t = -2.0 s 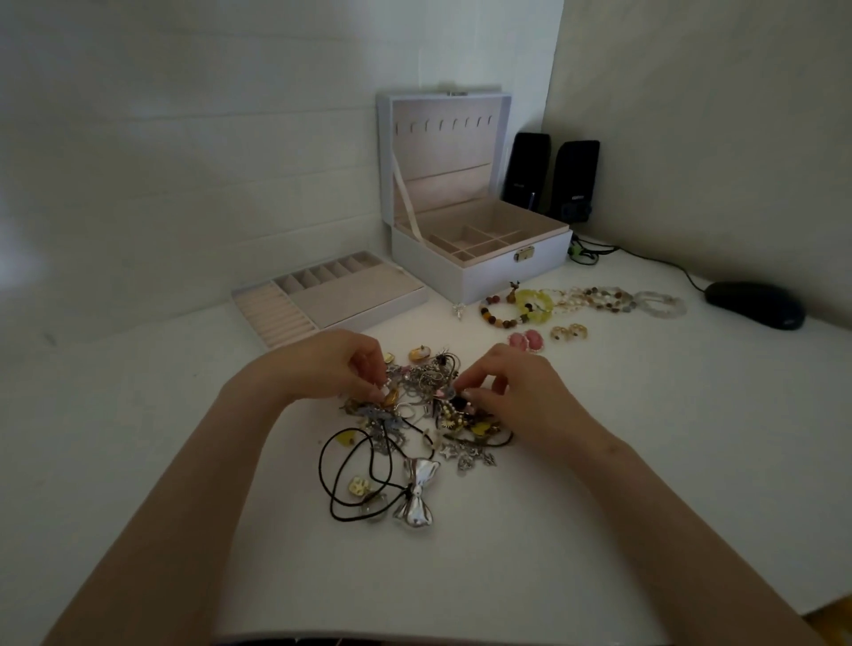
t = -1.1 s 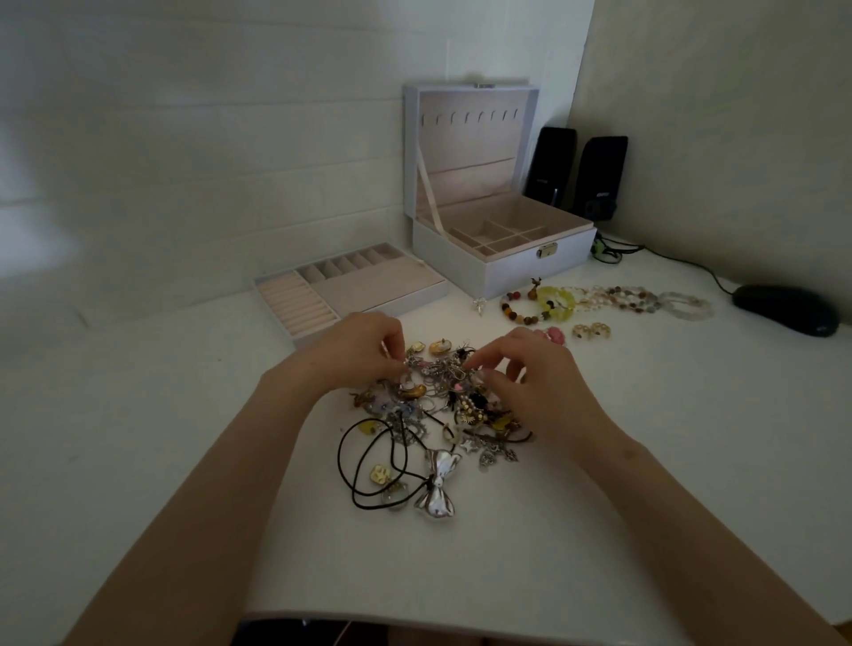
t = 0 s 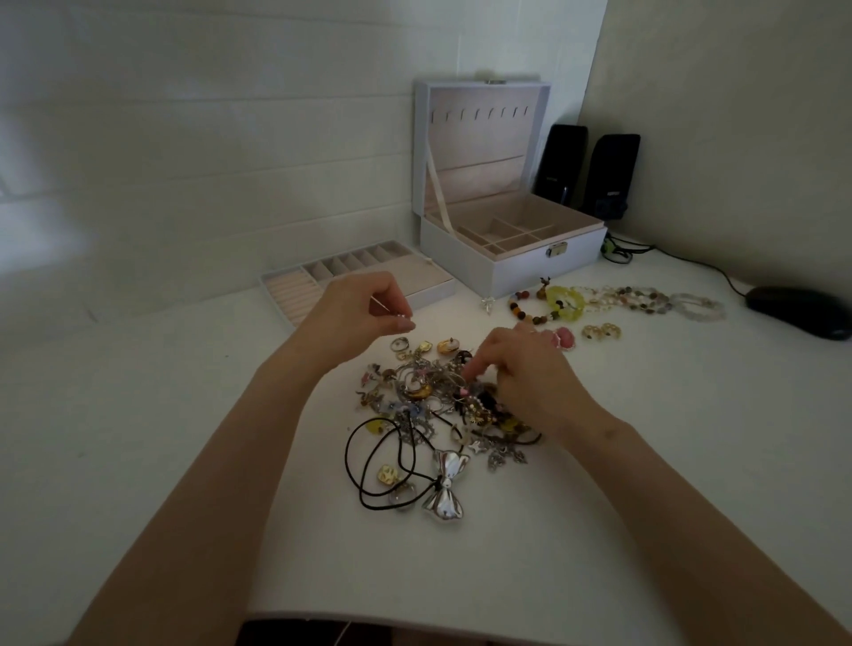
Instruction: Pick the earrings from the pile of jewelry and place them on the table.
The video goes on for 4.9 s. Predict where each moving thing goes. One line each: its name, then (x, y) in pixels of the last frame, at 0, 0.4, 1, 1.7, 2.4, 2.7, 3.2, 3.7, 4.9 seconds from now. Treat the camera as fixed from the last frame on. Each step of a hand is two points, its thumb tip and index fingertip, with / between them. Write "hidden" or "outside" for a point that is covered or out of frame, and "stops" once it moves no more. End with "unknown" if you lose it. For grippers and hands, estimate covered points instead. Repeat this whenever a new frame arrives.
small silver earring: (403, 317) (410, 328) (423, 332) (427, 330) (450, 326) (470, 330) (471, 330) (445, 324) (577, 333)
small silver earring: hidden hidden hidden hidden (456, 387) (499, 350) (491, 334) (472, 380) (592, 337)
left hand: (412, 325)/(405, 316) (409, 335)/(405, 324) (428, 347)/(420, 329) (435, 342)/(420, 330) (444, 336)/(445, 330) (459, 333)/(466, 334) (458, 335)/(466, 325) (434, 317)/(443, 316) (546, 332)/(576, 333)
right hand: (512, 370)/(456, 374) (473, 375)/(462, 372) (412, 477)/(385, 466) (424, 444)/(415, 427) (449, 393)/(450, 376) (490, 352)/(488, 341) (497, 336)/(484, 323) (467, 392)/(460, 375) (589, 342)/(587, 334)

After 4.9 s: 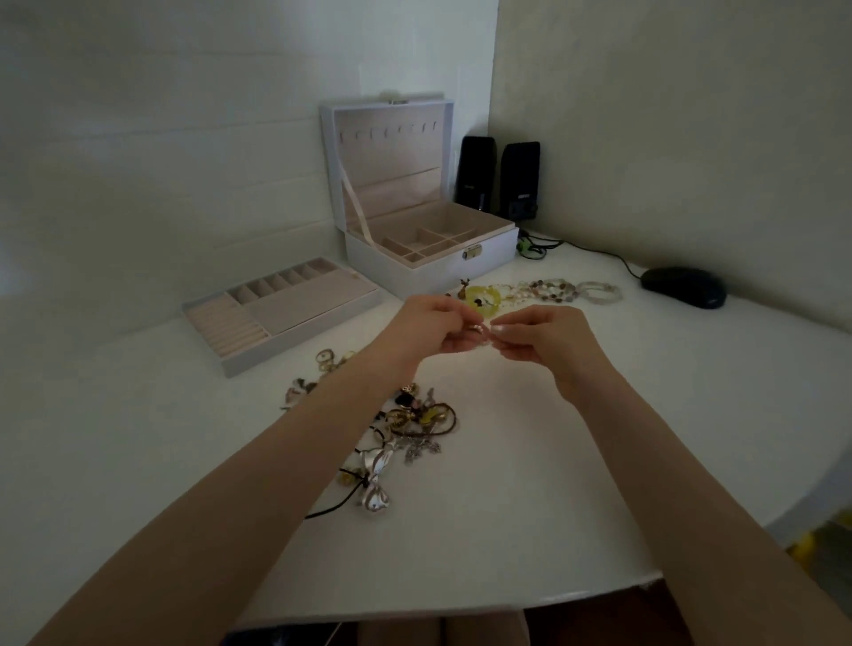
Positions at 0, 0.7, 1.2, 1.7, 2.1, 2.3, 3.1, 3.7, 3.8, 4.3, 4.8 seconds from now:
small silver earring: (479, 328) (564, 321) (557, 321) (550, 320) stops
small silver earring: (490, 329) (573, 321) (571, 320) (561, 319) (564, 320) (564, 321) (556, 316) stops
left hand: (456, 329)/(481, 328) (545, 326)/(562, 325) (532, 310)/(556, 309) (521, 315)/(554, 308) (512, 308)/(537, 291) (503, 302)/(513, 297) (530, 318)/(525, 316) (509, 295)/(516, 300) (504, 293)/(512, 297) (432, 363)/(425, 357) (373, 383)/(358, 375)
right hand: (495, 334)/(492, 327) (580, 330)/(560, 311) (570, 322)/(563, 305) (584, 326)/(559, 318) (588, 323)/(559, 307) (585, 324)/(553, 309) (594, 325)/(555, 304) (594, 321)/(560, 296) (595, 318)/(562, 299) (445, 353)/(427, 341) (415, 383)/(402, 383)

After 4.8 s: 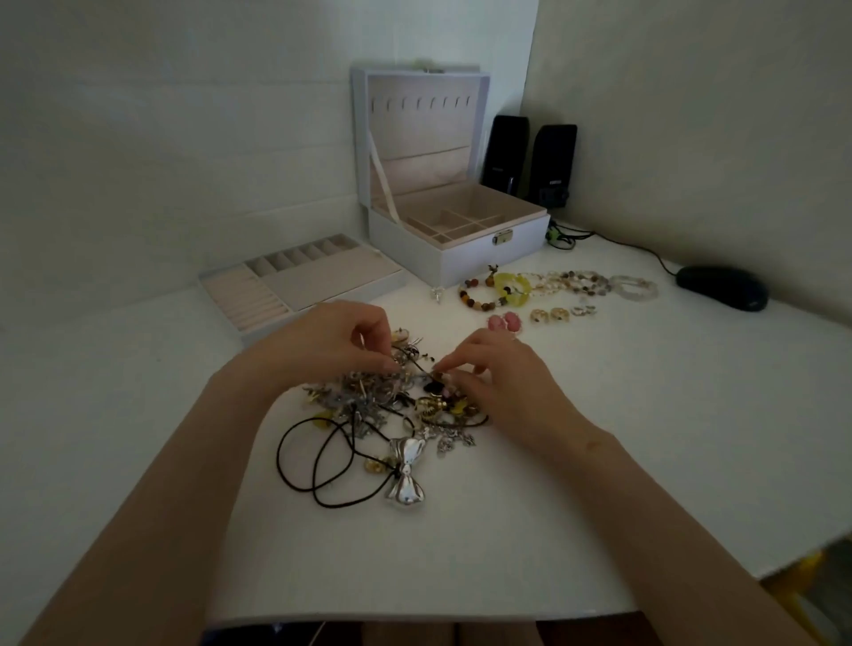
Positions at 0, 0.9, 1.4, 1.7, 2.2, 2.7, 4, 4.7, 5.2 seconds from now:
pale gold hoop earring: hidden (425, 371) (444, 365) (442, 357) (465, 343) (453, 345) (435, 345) (547, 340) (576, 362)
pale gold hoop earring: hidden hidden hidden hidden hidden (366, 362) (414, 333) (538, 339) (544, 357)
left hand: (402, 367)/(388, 358) (424, 374)/(417, 372) (340, 359)/(337, 345) (332, 378)/(328, 360) (353, 374)/(354, 365) (366, 367)/(354, 358) (406, 332)/(420, 319) (543, 349)/(527, 339) (558, 370)/(540, 346)
right hand: (445, 370)/(431, 369) (414, 388)/(423, 348) (443, 364)/(430, 351) (443, 352)/(431, 344) (468, 337)/(450, 319) (461, 350)/(448, 331) (436, 346)/(433, 345) (541, 343)/(547, 333) (572, 366)/(570, 346)

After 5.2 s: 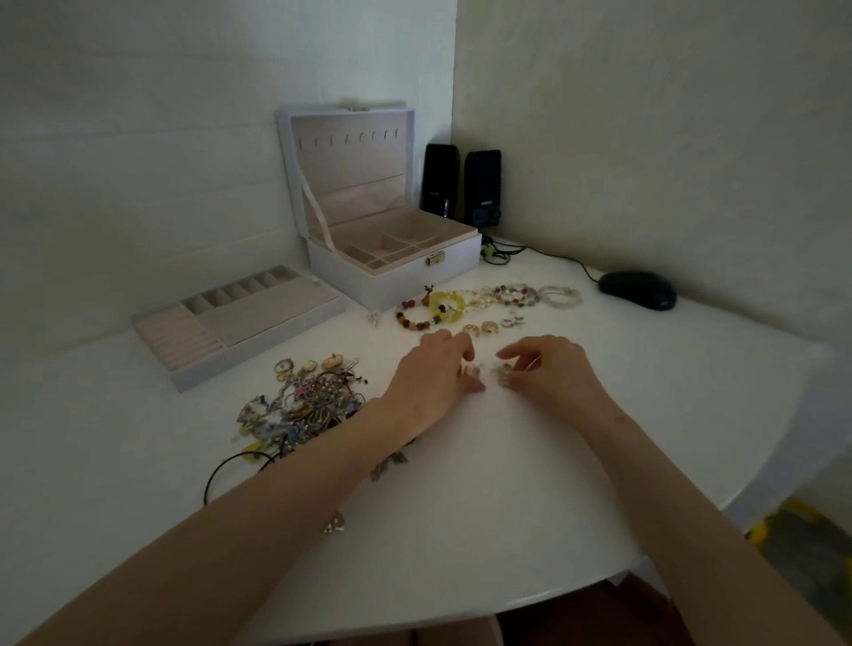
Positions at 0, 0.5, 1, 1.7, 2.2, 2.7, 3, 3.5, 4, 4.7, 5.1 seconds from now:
pale gold hoop earring: (503, 372) (548, 344) (560, 320) stops
pale gold hoop earring: (473, 370) (522, 344) (547, 319) stops
round orange and gold earring: hidden hidden hidden hidden hidden (334, 365) (344, 360) (358, 350) (356, 358) hidden hidden
left hand: (485, 381)/(469, 360) (528, 344)/(516, 333) (552, 312)/(537, 301) (518, 348)/(501, 325) (327, 363)/(303, 362) (286, 360)/(280, 359) (338, 371)/(330, 372) (345, 436)/(354, 398) (297, 400)/(289, 386) (273, 412)/(257, 400) (269, 444)/(274, 416)
right hand: (499, 376)/(497, 357) (546, 338)/(552, 336) (561, 315)/(566, 312) (540, 328)/(542, 311) (357, 360)/(353, 349) (337, 362)/(328, 360) (346, 348)/(337, 350) (349, 357)/(353, 345) (350, 361)/(349, 357) (309, 394)/(315, 381) (279, 415)/(278, 401)

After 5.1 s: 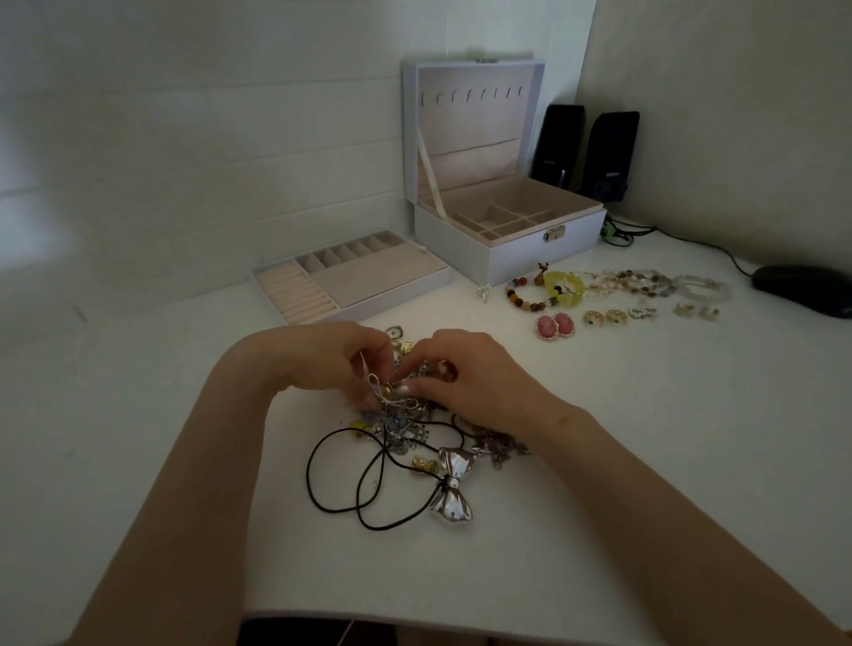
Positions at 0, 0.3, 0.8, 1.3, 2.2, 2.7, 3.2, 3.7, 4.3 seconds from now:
round orange and gold earring: (390, 388) (404, 354) (422, 335) (433, 319) (444, 323) (448, 331) (435, 317) (422, 323) (437, 326)
left hand: (382, 411)/(388, 384) (398, 372)/(398, 345) (423, 355)/(421, 327) (427, 337)/(422, 318) (438, 318)/(433, 331) (445, 357)/(437, 364) (437, 302)/(436, 308) (419, 306)/(414, 301) (444, 334)/(452, 319)
right hand: (396, 384)/(393, 369) (404, 361)/(406, 363) (419, 344)/(429, 347) (437, 320)/(453, 327) (451, 326)/(466, 336) (448, 335)/(463, 344) (434, 320)/(441, 333) (449, 332)/(456, 312) (452, 321)/(466, 337)

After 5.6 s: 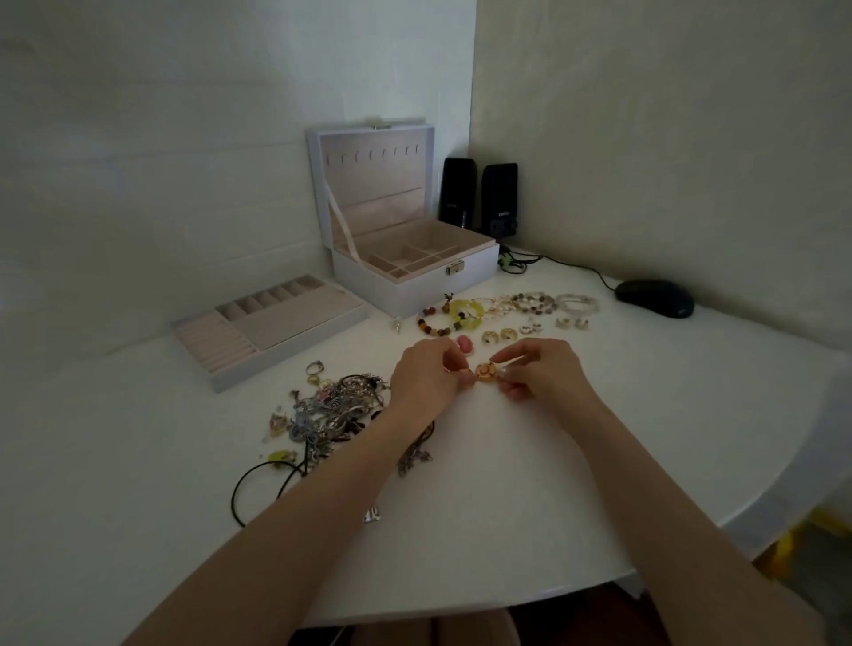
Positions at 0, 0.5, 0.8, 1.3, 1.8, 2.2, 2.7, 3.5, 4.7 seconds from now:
small pink and silver earring: hidden hidden hidden hidden (328, 390) (331, 394) (326, 375) (359, 381) hidden
left hand: (475, 379)/(468, 370) (467, 367)/(456, 359) (469, 366)/(457, 356) (379, 361)/(367, 358) (326, 391)/(320, 382) (326, 401)/(328, 389) (327, 380)/(317, 374) (317, 379)/(300, 372) (308, 389)/(288, 376)
right hand: (505, 375)/(499, 366) (482, 364)/(478, 343) (479, 362)/(480, 341) (404, 344)/(396, 344) (372, 380)/(363, 375) (364, 383)/(364, 380) (362, 376)/(354, 370) (364, 385)/(356, 381) (323, 381)/(316, 382)

